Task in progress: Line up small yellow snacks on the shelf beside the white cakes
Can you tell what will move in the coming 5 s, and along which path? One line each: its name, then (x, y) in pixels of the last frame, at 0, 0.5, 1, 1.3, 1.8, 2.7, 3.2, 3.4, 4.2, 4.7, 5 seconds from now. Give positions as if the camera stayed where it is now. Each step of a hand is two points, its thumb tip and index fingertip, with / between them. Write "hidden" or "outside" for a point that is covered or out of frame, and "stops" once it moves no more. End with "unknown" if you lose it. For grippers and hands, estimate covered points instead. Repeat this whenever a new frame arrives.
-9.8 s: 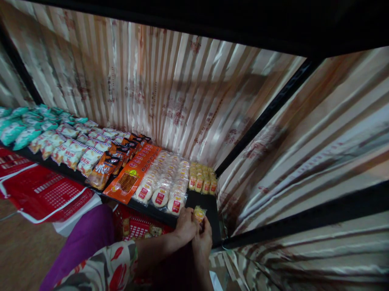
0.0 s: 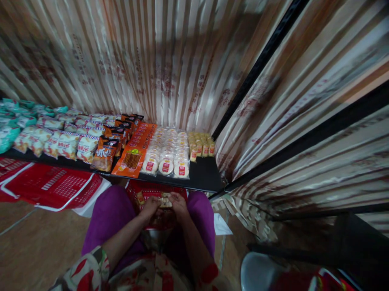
small yellow snack packet: (165, 201) (170, 203) (179, 197) (184, 194) (190, 191) (200, 183) (203, 180) (203, 177) (205, 173) (205, 170) (205, 167)
left hand: (160, 202)/(158, 200) (166, 202)/(165, 197) (175, 202)/(174, 197) (179, 200)/(181, 195) (183, 199)/(188, 197) (197, 196)/(201, 192) (197, 192)/(203, 184) (198, 188)/(203, 181) (203, 178)/(205, 176) (203, 175)/(205, 174) (204, 174)/(205, 171)
right hand: (167, 194)/(170, 194) (174, 192)/(172, 197) (185, 193)/(185, 191) (192, 190)/(192, 188) (197, 188)/(196, 185) (202, 186)/(203, 181) (205, 182)/(208, 179) (206, 179)/(207, 176) (206, 179)/(205, 172) (207, 176)/(205, 171) (206, 174)/(206, 168)

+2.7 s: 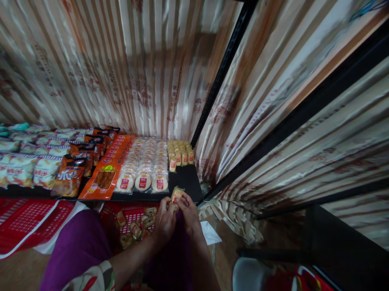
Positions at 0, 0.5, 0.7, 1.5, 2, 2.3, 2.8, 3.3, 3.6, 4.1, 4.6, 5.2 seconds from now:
small yellow snack packet: (177, 196) (181, 192) (181, 189) (182, 183) (183, 180) (183, 177) (184, 171) (182, 165) (181, 164) stops
left hand: (174, 212)/(178, 206) (174, 207)/(180, 196) (175, 202)/(180, 193) (180, 189)/(182, 188) (181, 187)/(184, 185) (181, 184)/(183, 181) (181, 177)/(178, 175) (182, 173)/(180, 171) (183, 172)/(182, 169) (180, 173)/(178, 170) (183, 171)/(183, 167) (181, 174)/(178, 171)
right hand: (178, 199)/(180, 193) (183, 193)/(186, 190) (183, 190)/(185, 187) (184, 190)/(184, 182) (185, 187)/(184, 181) (185, 184)/(184, 177) (183, 174)/(186, 170) (182, 170)/(184, 165) (182, 170)/(184, 164) stops

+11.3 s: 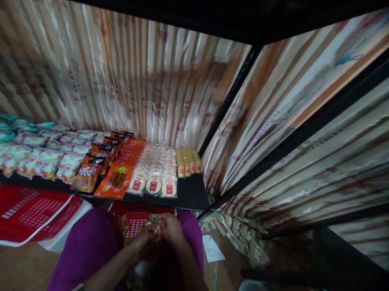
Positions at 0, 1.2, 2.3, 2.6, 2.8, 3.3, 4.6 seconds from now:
small yellow snack packet: (156, 227) (188, 200) (195, 190) (197, 189) (198, 188) (199, 183) (198, 169)
left hand: (162, 238)/(160, 233) (186, 209)/(182, 205) (190, 199)/(192, 196) (192, 195)/(192, 194) (193, 193)/(193, 192) (193, 191)/(194, 189) (189, 184)/(186, 178)
right hand: (162, 222)/(157, 220) (188, 205)/(190, 199) (196, 198)/(194, 192) (194, 197)/(195, 191) (194, 196)/(196, 189) (196, 192)/(198, 185) (195, 177)/(198, 171)

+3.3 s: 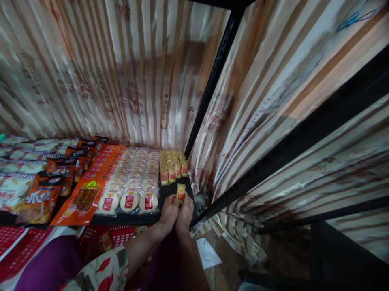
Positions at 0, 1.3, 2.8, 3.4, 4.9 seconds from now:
small yellow snack packet: (181, 193) (181, 174) (179, 173) (179, 173) (176, 177)
left hand: (177, 201)/(178, 198) (173, 192)/(170, 184) (172, 195)/(174, 187) (173, 195)/(174, 188) (154, 236)/(161, 224)
right hand: (181, 201)/(183, 192) (180, 182)/(183, 175) (180, 183)/(178, 178) (181, 184)/(178, 180) (161, 223)/(154, 218)

